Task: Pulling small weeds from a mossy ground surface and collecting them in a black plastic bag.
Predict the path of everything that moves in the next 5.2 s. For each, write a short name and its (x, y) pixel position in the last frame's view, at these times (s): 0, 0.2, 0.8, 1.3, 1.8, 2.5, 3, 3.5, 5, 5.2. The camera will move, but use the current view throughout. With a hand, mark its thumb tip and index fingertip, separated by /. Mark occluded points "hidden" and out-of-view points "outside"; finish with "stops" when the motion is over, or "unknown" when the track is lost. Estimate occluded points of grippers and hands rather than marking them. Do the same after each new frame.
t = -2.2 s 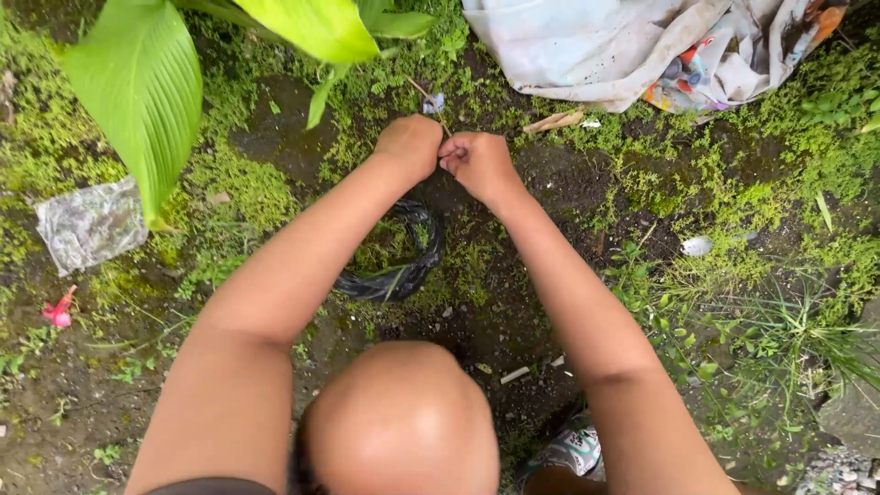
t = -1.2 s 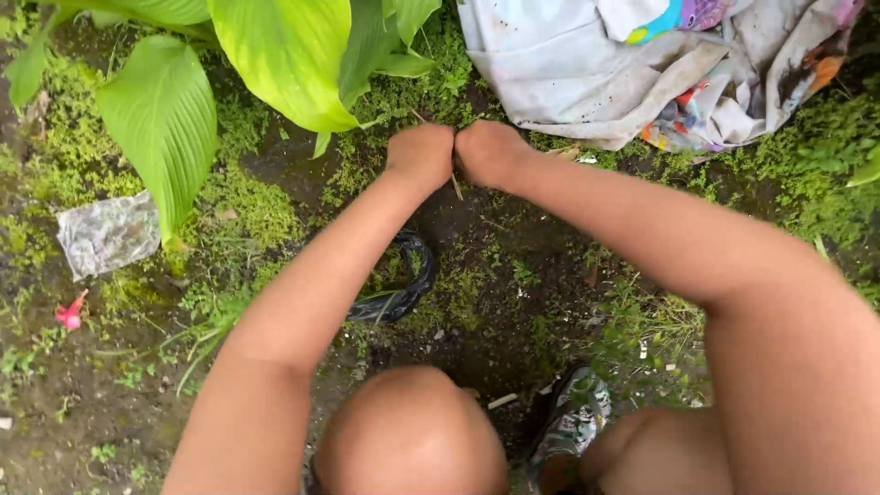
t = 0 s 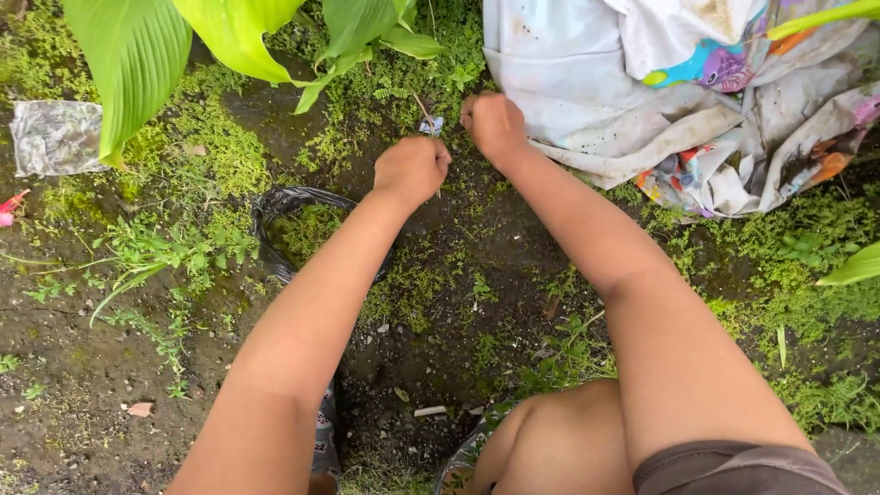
left hand: (440, 162)/(449, 168) (436, 162)/(445, 168) (427, 185)/(438, 192) (408, 177)/(422, 183) (406, 148)/(417, 152) (355, 130)/(370, 130) (371, 142)/(384, 142) (428, 141)/(429, 118) (444, 119)/(436, 91) (442, 114)/(434, 86)
right hand: (475, 123)/(467, 129) (473, 114)/(466, 121) (483, 134)/(475, 145) (465, 120)/(468, 125) (453, 132)/(453, 136) (380, 163)/(377, 155) (388, 175)/(377, 165) (449, 145)/(443, 138) (480, 56)/(463, 51) (476, 54)/(464, 47)

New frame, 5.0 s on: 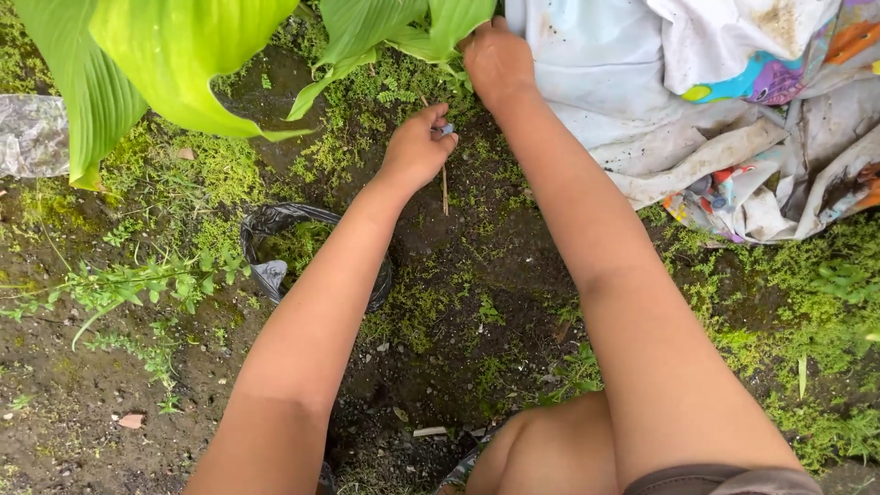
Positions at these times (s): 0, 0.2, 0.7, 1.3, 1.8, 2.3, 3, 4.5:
clump of small green weeds: hidden hidden (470, 66) (469, 72) (470, 127) (488, 165) (505, 198) (514, 130)
left hand: (453, 138)/(445, 104) (451, 132)/(443, 99) (459, 135)/(452, 102) (447, 134)/(437, 103) (453, 152)/(456, 126) (452, 157)/(457, 136) (449, 178)/(463, 157) (479, 77)/(483, 43)
right hand: (495, 60)/(476, 52) (491, 57)/(478, 48) (489, 51)/(469, 47) (477, 58)/(478, 50) (468, 135)/(470, 133) (491, 165)/(484, 164) (508, 194)/(501, 192) (515, 125)/(509, 117)

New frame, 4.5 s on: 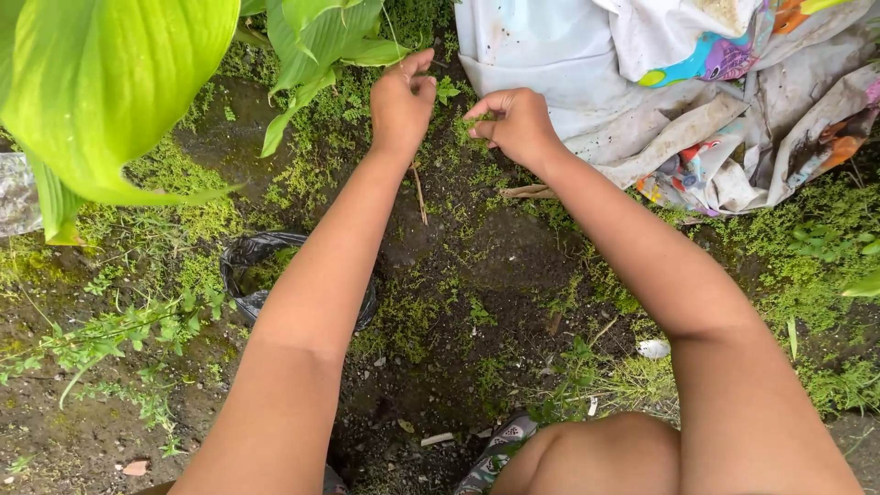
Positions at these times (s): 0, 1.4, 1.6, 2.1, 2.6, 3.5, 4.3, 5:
clump of small green weeds: (470, 132) (477, 173) (471, 176) (485, 187) (486, 179) (449, 165) (417, 188) (416, 193)
left hand: (430, 83)/(429, 50) (424, 18)/(429, 18) (406, 29)/(407, 25) (386, 59)/(383, 73) (399, 83)/(399, 93) (359, 171)/(362, 173) (344, 216)/(338, 199) (358, 207)/(348, 186)
right hand: (471, 127)/(464, 120) (478, 170)/(470, 168) (477, 172)/(469, 165) (489, 186)/(480, 182) (486, 174)/(481, 170) (448, 168)/(446, 158) (419, 187)/(411, 174) (424, 184)/(420, 176)

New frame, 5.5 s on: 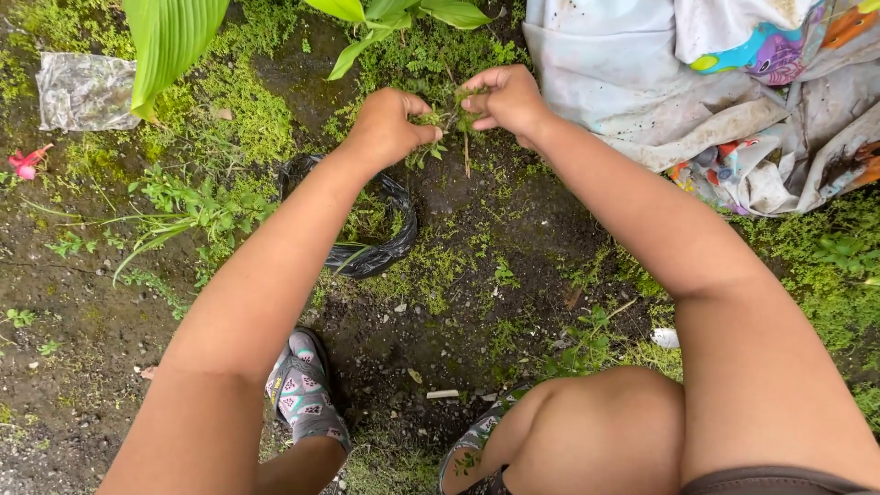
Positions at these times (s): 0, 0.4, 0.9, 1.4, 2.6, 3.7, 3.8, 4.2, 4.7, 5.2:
black plastic bag: (363, 220) (363, 220) (363, 220) (363, 220) (363, 220) (363, 220) (363, 220) (347, 224) (349, 217) (339, 222)
clump of small green weeds: (463, 110) (472, 113) (496, 104) (519, 85) (496, 128) (262, 210) (240, 215) (180, 278) (218, 255) (272, 281)
leafy weed sprig: (429, 138) (441, 134) (459, 132) hidden hidden hidden hidden hidden hidden hidden
left hand: (442, 134)/(432, 109) (455, 135)/(451, 115) (477, 115)/(466, 100) (447, 137)/(443, 110) (474, 116)/(478, 109) (327, 141)/(336, 125) (313, 150)/(321, 131) (292, 203)/(305, 196) (302, 174)/(309, 160) (335, 211)/(325, 212)
right hand: (464, 101)/(459, 90) (457, 107)/(457, 103) (483, 98)/(486, 79) (512, 83)/(515, 70) (494, 123)/(494, 101) (351, 164)/(344, 132) (338, 170)/(330, 139) (342, 217)/(325, 226) (378, 246)/(339, 260) (368, 241)/(341, 253)

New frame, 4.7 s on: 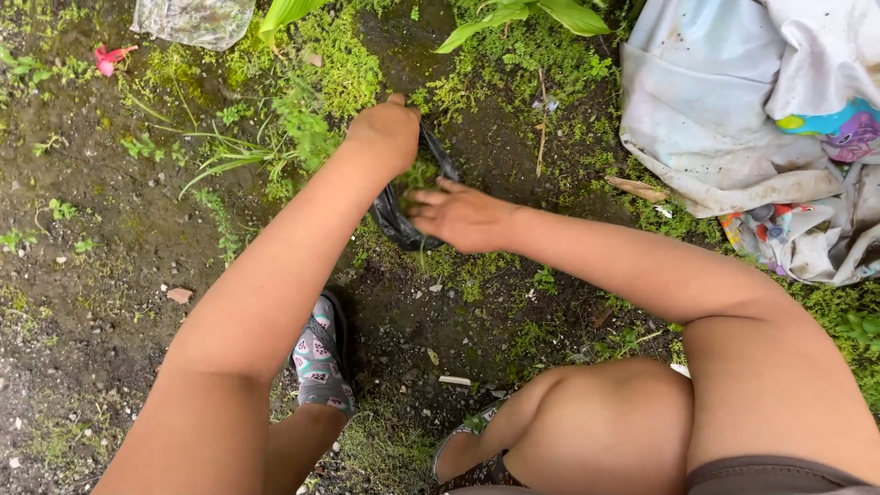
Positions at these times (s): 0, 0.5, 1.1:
clump of small green weeds: (417, 179) (475, 214) (475, 214)
left hand: (398, 136)/(405, 124) (418, 179)/(406, 178) (485, 140)/(473, 148)
right hand: (459, 221)/(416, 226) (451, 214)/(422, 219) (482, 184)/(485, 180)

